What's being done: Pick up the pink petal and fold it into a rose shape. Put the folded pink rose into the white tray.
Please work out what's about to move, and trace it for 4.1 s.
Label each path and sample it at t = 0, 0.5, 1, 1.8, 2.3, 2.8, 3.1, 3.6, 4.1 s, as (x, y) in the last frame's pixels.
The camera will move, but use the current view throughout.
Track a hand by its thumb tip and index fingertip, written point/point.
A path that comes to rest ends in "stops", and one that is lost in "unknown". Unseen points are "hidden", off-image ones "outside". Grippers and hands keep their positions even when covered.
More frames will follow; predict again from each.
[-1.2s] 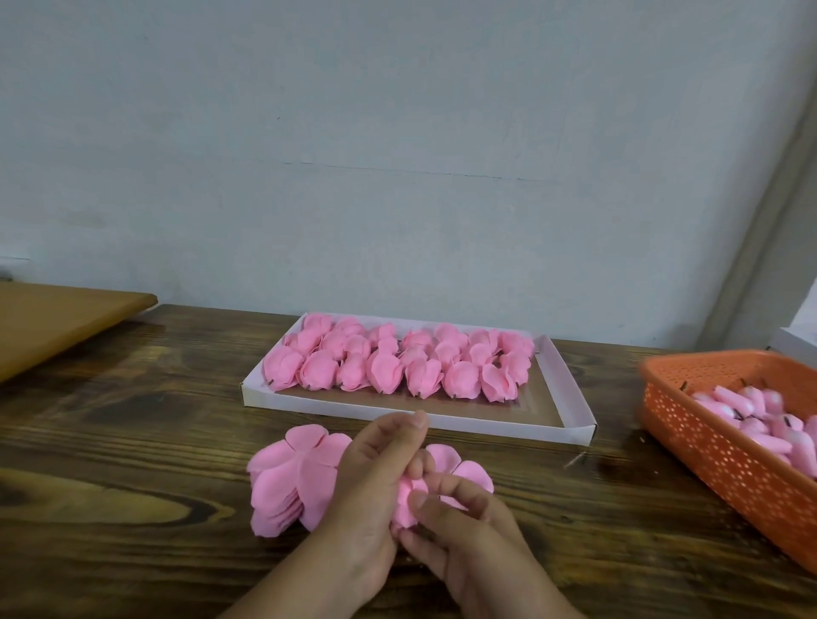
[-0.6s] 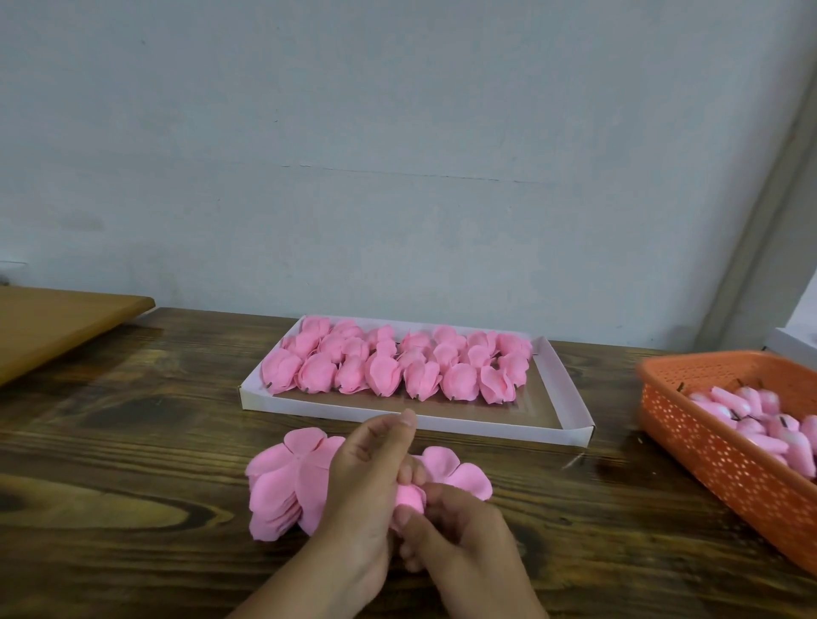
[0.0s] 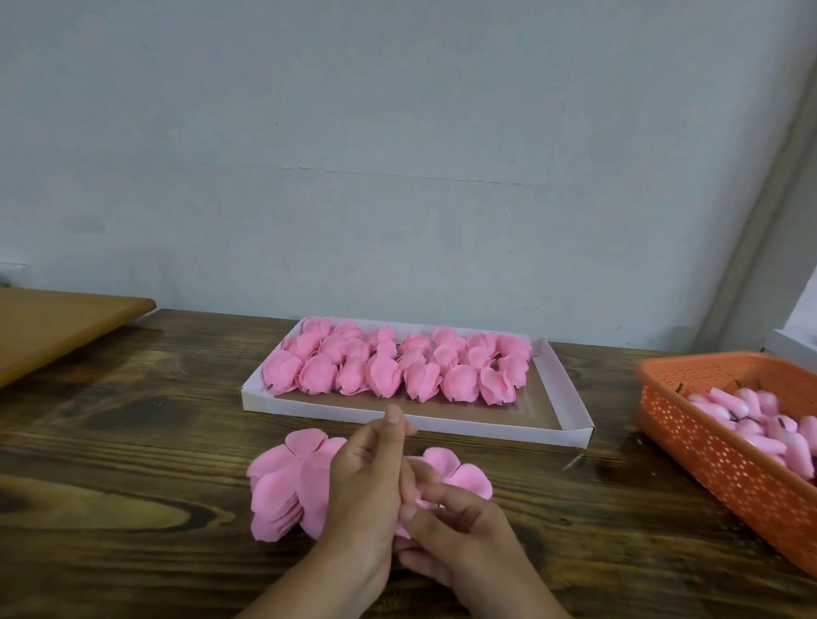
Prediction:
pink folded rose: (408, 514) (425, 522) (549, 346) (521, 397) (527, 386) (518, 379) stops
left hand: (396, 410)/(413, 432) (427, 425)/(436, 435) (419, 449)/(444, 423) (438, 465)/(464, 466) (450, 467)/(466, 473) (452, 471)/(468, 472) (446, 472)/(469, 482) (445, 470)/(466, 476) (447, 478)/(471, 495)
right hand: (388, 511)/(385, 493) (424, 531)/(410, 513) (566, 346)/(566, 345) (526, 398)/(540, 407) (540, 395)/(546, 397) (536, 389)/(534, 394) (530, 376)/(532, 374) (405, 400)/(410, 416) (470, 314)/(450, 308)

